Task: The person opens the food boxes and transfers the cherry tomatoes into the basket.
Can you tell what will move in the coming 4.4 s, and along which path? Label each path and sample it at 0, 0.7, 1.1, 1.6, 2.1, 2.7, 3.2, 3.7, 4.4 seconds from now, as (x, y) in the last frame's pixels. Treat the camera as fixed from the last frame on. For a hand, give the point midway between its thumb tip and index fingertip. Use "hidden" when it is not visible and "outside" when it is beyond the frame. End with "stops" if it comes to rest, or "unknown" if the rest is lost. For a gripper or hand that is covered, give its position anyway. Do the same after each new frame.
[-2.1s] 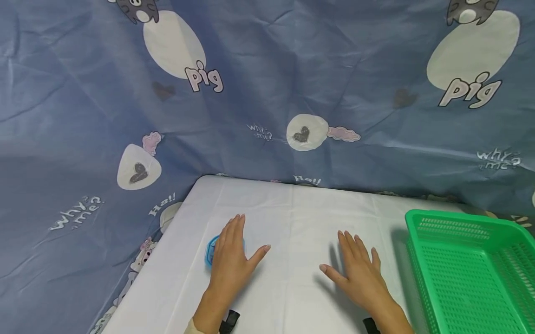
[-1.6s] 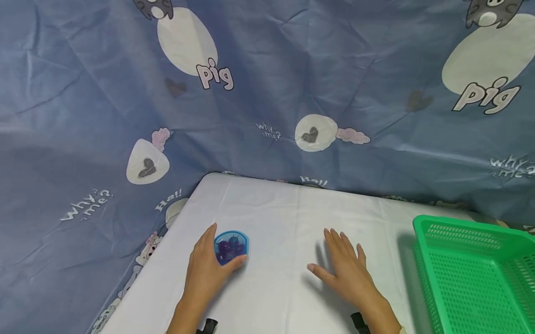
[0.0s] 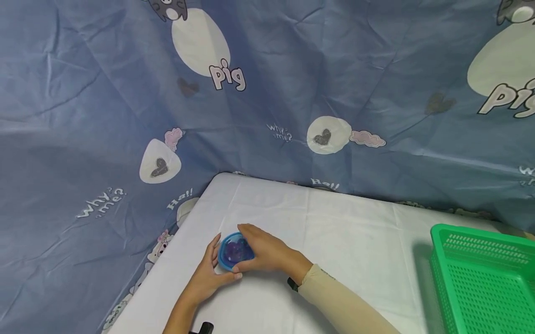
blue plastic lid: (237, 251) (238, 250) (243, 247) (259, 244) (285, 236) (318, 240) (330, 246) stops
right hand: (231, 246) (232, 247) (238, 245) (252, 241) (279, 233) (311, 236) (322, 244) (323, 245) (318, 242)

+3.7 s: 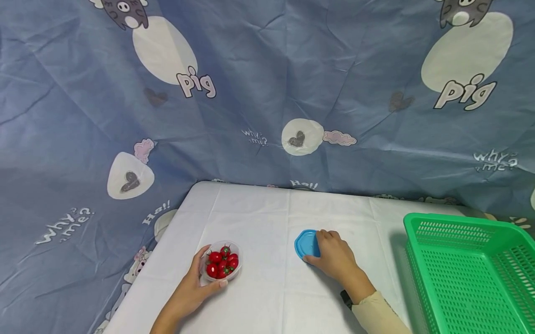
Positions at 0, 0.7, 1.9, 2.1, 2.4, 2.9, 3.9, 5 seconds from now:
right hand: (305, 245) (299, 242) (236, 249) (229, 254) (221, 260) (218, 267) (213, 268) (208, 258)

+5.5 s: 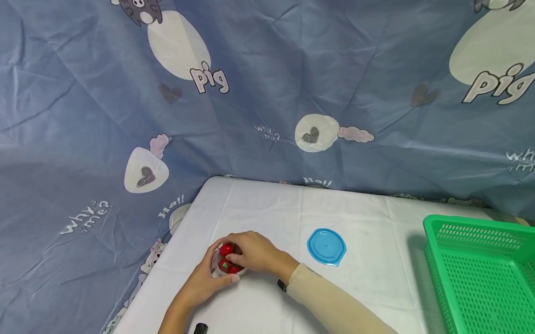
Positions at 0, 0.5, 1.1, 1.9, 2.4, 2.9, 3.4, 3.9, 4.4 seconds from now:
red cherry tomato: (227, 250) (232, 247) (251, 237) (301, 233) (345, 229) (422, 229) (478, 253) (473, 258) (459, 262)
right hand: (220, 250) (225, 247) (244, 239) (293, 237) (337, 233) (415, 233) (469, 251) (463, 259) (450, 265)

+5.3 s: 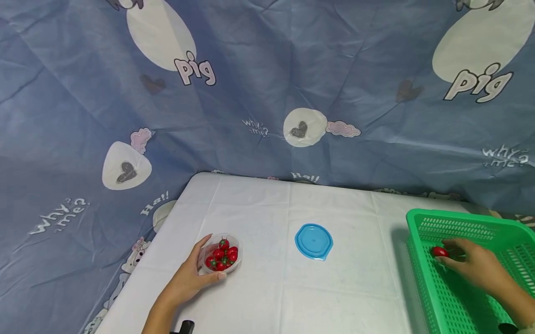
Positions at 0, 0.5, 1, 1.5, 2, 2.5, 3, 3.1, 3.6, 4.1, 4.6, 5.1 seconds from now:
right hand: (432, 251) (435, 234) (409, 217) (360, 214) (333, 216) (298, 225) (264, 237) (255, 240) (218, 254) (206, 257) (203, 265) (203, 264)

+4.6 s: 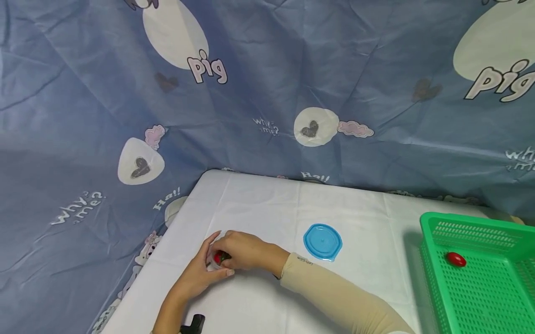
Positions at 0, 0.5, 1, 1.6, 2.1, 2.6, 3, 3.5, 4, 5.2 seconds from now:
red cherry tomato: hidden hidden hidden (220, 252) (223, 249) (244, 238) (265, 227) (280, 227) (304, 227) (404, 217)
right hand: (212, 261) (211, 260) (212, 259) (212, 253) (215, 249) (237, 239) (259, 229) (275, 229) (297, 229) (400, 221)

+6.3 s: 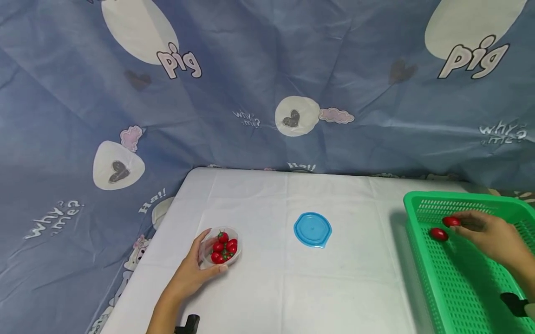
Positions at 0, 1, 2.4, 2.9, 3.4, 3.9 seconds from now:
red cherry tomato: (452, 222) (447, 230) (443, 236) stops
right hand: (445, 223) (441, 231) (405, 190) (351, 192) (293, 212) (244, 236)

